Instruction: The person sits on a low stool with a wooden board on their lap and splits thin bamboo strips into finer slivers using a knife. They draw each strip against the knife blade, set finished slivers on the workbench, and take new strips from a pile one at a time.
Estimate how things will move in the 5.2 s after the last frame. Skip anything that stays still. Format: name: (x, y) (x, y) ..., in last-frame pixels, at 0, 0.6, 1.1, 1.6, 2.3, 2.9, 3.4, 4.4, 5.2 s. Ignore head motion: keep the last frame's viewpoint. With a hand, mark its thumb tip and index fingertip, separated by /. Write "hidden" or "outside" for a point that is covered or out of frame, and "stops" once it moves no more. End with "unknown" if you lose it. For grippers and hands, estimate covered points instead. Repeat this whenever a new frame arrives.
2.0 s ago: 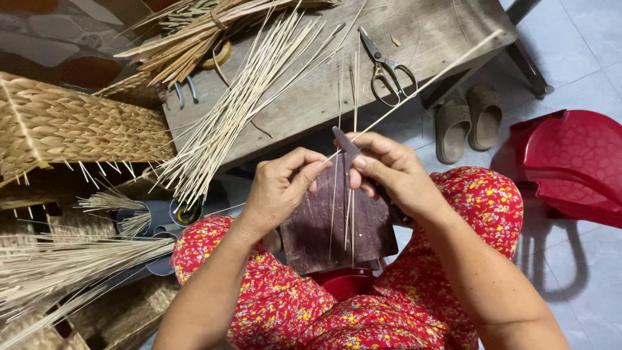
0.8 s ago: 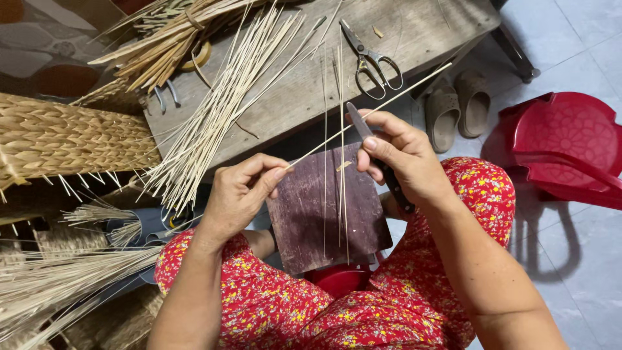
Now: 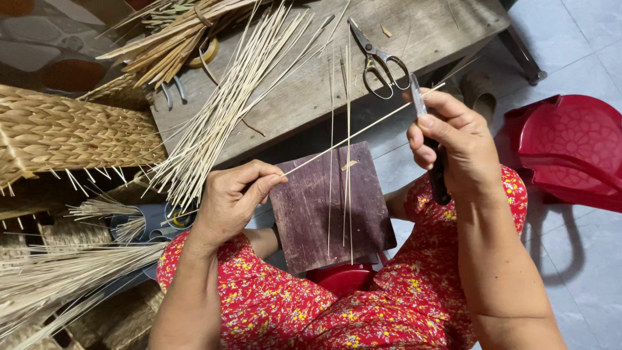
black-handled knife: (430, 139) (447, 139) (424, 143) (441, 137) (447, 140) (399, 164) (379, 161) (354, 183) (362, 178)
thin bamboo strip: (332, 148) (319, 131) (336, 144) (346, 141) (332, 133) (329, 136) (335, 145) (344, 140) (341, 143)
left hand: (277, 178)/(283, 178) (276, 165)/(282, 166) (290, 170)/(294, 168) (290, 173)/(292, 168) (272, 166)/(275, 164) (296, 160)/(299, 158) (292, 171)/(297, 170) (305, 167)/(309, 166) (297, 172)/(299, 169)
right hand: (424, 117)/(413, 96) (446, 115)/(441, 76) (420, 122)/(411, 95) (440, 113)/(434, 87) (441, 124)/(444, 69) (387, 147)/(380, 105) (369, 145)/(356, 125) (344, 170)/(328, 149) (352, 168)/(337, 140)

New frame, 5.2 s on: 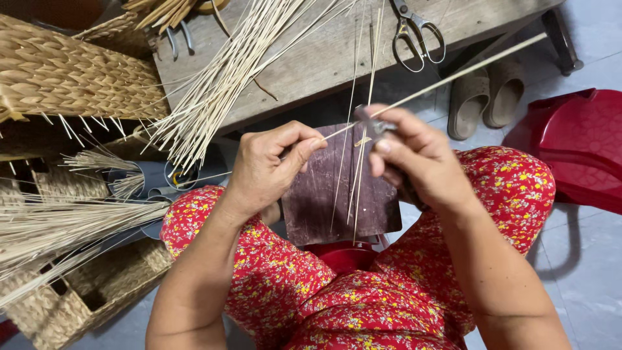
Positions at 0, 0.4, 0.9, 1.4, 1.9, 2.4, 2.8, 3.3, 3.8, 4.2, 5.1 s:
black-handled knife: (391, 157) (393, 156) (486, 111) (461, 124) (464, 128) (378, 156) (399, 145) (377, 159) (459, 126) (527, 115) (418, 146)
thin bamboo strip: (373, 116) (365, 123) (313, 100) (311, 97) (206, 76) (386, 99) (409, 83) (398, 90) (414, 96) (342, 103) (411, 105)
left hand: (319, 144)/(321, 140) (321, 149)/(323, 147) (285, 125)/(292, 125) (305, 102)/(307, 95) (264, 88)/(255, 80) (299, 110)/(298, 102) (297, 130)/(296, 111) (329, 144)/(339, 137) (296, 158)/(309, 153) (286, 148)/(296, 145) (315, 155)/(320, 152)
right hand: (381, 145)/(367, 112) (384, 143)/(371, 119) (491, 85)/(500, 44) (456, 102)/(487, 75) (465, 112)/(481, 63) (369, 144)/(359, 101) (393, 128)/(387, 91) (368, 144)/(356, 111) (462, 103)/(461, 70) (537, 87)/(579, 28) (414, 126)/(400, 99)

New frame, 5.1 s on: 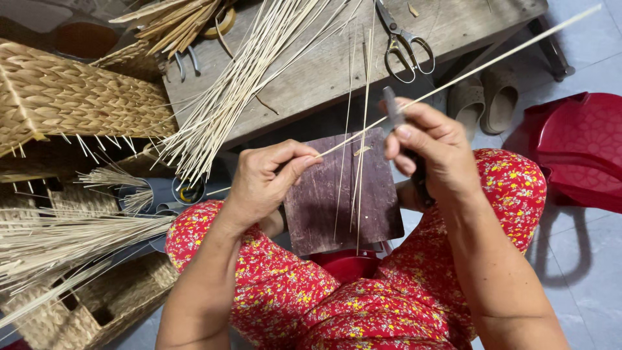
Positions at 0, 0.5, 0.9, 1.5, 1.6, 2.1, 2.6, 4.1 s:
black-handled knife: (408, 148) (462, 126) (491, 119) (399, 157) (395, 158) (470, 128) (448, 143) (400, 161)
thin bamboo strip: (398, 110) (361, 130) (346, 134) (380, 107) (408, 108) (375, 122) (322, 107) (363, 110)
left hand: (312, 159)/(317, 157) (277, 166)/(284, 164) (262, 166)/(269, 163) (308, 150)/(311, 149) (317, 153)/(321, 150) (290, 156)/(297, 157) (284, 140)/(290, 140) (313, 146)/(318, 146)
right hand: (403, 129)/(389, 106) (464, 103)/(454, 79) (494, 94)/(493, 74) (392, 143)/(378, 108) (386, 143)/(371, 117) (474, 105)/(466, 79) (448, 117)/(444, 78) (394, 144)/(387, 106)

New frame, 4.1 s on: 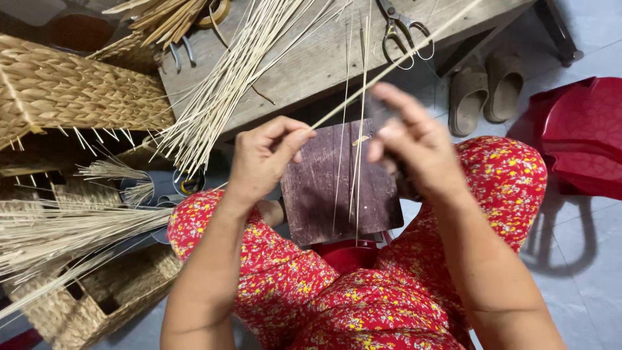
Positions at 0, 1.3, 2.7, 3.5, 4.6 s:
black-handled knife: (393, 148) (540, 99) (502, 110) (371, 169) (454, 121)
thin bamboo strip: (355, 96) (318, 105) (363, 118) (388, 114) (329, 116)
left hand: (304, 134)/(310, 134) (272, 137)/(277, 138) (286, 149)/(292, 149) (320, 151)/(323, 149) (329, 134)/(330, 133)
right hand: (386, 131)/(379, 92) (560, 64)/(566, 37) (512, 83)/(515, 65) (360, 148)/(346, 126) (464, 90)/(458, 67)

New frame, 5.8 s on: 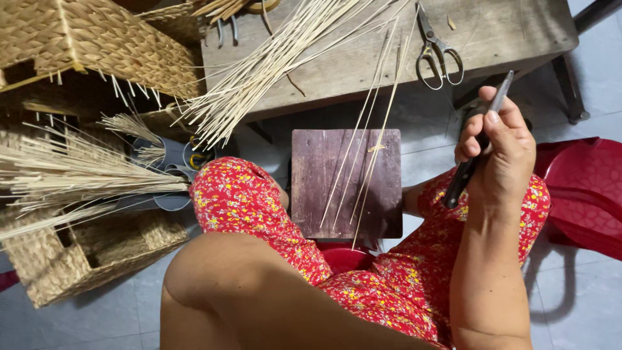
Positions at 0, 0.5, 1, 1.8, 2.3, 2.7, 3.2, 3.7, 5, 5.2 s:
black-handled knife: (479, 140) (475, 139) (454, 140) (434, 139) (433, 141) (425, 143) (419, 144) stops
thin bamboo strip: hidden hidden hidden hidden hidden hidden hidden (272, 34) (282, 25) (315, 47)
right hand: (491, 113)/(487, 94) (485, 112)/(482, 93) (459, 117)/(454, 101) (436, 116)/(429, 102) (437, 115)/(429, 101) (427, 116)/(418, 102) (419, 118)/(409, 107) (421, 118)/(411, 107) (418, 118)/(407, 107) (415, 120)/(406, 102)

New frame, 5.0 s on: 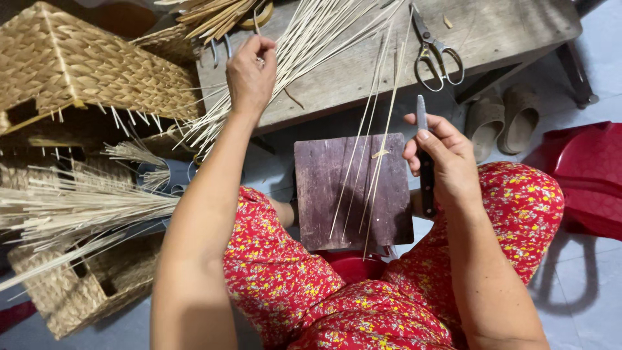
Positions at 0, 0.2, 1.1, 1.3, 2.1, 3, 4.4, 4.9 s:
black-handled knife: (426, 157) (423, 156) (455, 147) (486, 142) (444, 156) (444, 156) (438, 155) (532, 139)
thin bamboo strip: (275, 45) (310, 65) (393, 128) (381, 128) (377, 127) (367, 122) (385, 131) (371, 118)
left hand: (269, 49)/(271, 46) (303, 67)/(305, 64) (349, 139)/(352, 137) (334, 138)/(336, 136) (330, 138)/(333, 137) (337, 132)/(341, 123) (355, 143)/(357, 136) (331, 134)/(336, 129)
right hand: (421, 130)/(409, 118) (418, 132)/(408, 114) (455, 123)/(448, 106) (494, 116)/(489, 98) (442, 135)/(441, 99) (437, 136)/(480, 80) (436, 136)/(436, 108) (547, 109)/(554, 86)

